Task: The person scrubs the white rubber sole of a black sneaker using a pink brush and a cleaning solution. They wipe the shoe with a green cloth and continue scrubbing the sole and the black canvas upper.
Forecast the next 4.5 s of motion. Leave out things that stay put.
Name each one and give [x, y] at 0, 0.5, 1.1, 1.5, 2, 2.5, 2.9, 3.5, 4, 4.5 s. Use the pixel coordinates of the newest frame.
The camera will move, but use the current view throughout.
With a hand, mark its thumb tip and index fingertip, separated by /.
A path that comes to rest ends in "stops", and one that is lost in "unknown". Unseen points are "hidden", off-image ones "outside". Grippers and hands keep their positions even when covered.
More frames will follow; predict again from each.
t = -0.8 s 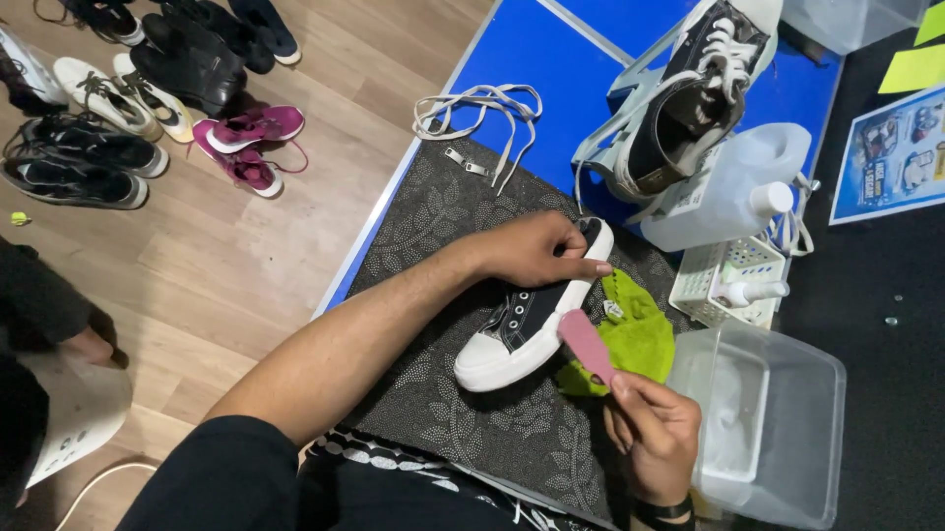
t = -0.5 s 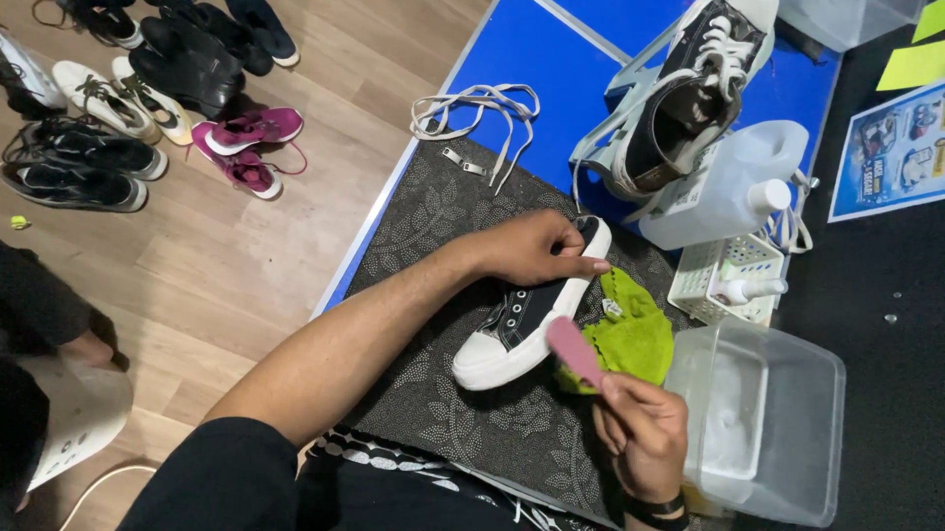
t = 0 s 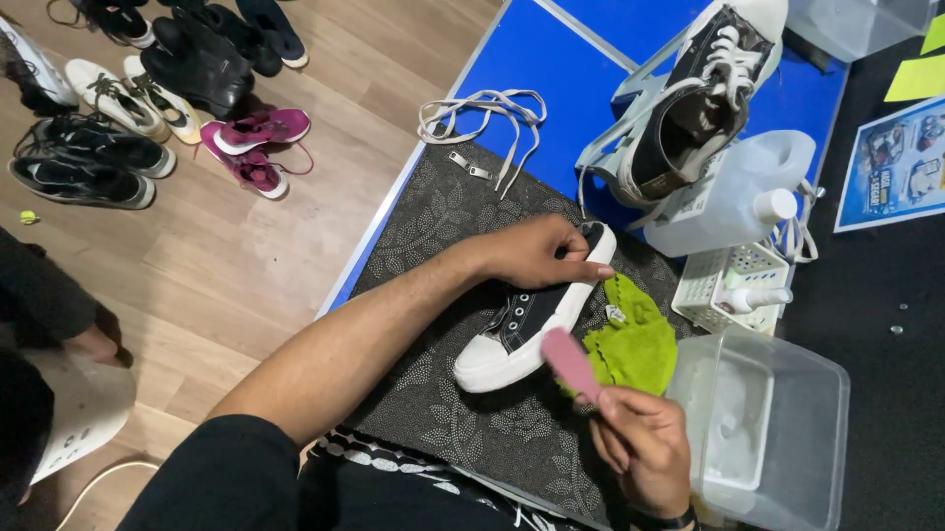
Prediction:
pink brush: [571, 366] [573, 368] [560, 373] [558, 373] [581, 355] [557, 370] [594, 338] [532, 382] [586, 335] [563, 344]
right hand: [602, 402]/[577, 397] [609, 396]/[585, 396] [602, 396]/[580, 400] [597, 399]/[582, 404] [610, 388]/[592, 390] [594, 396]/[578, 398] [615, 381]/[596, 378] [579, 406]/[566, 406] [608, 376]/[586, 374] [596, 382]/[573, 380]

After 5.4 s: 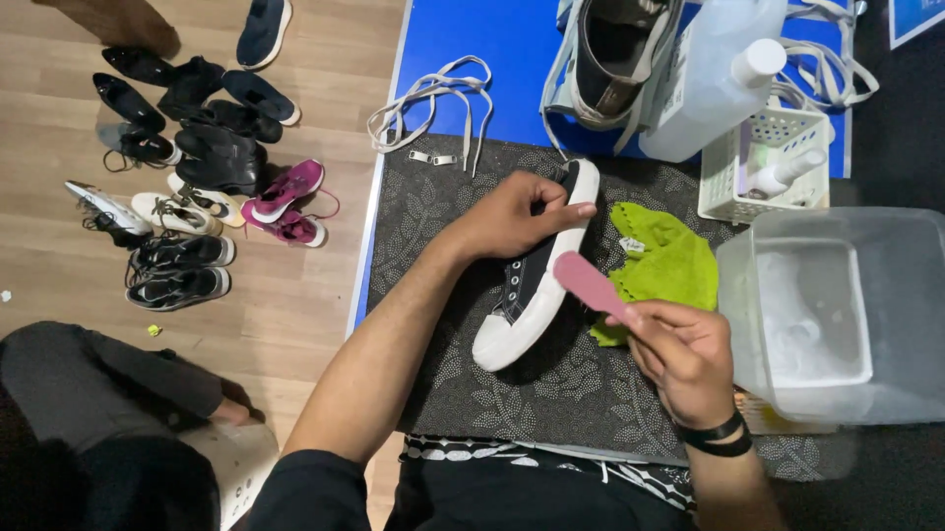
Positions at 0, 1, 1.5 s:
pink brush: [591, 288] [578, 297] [543, 342]
right hand: [622, 330]/[606, 324] [618, 325]/[593, 329] [591, 351]/[570, 357]

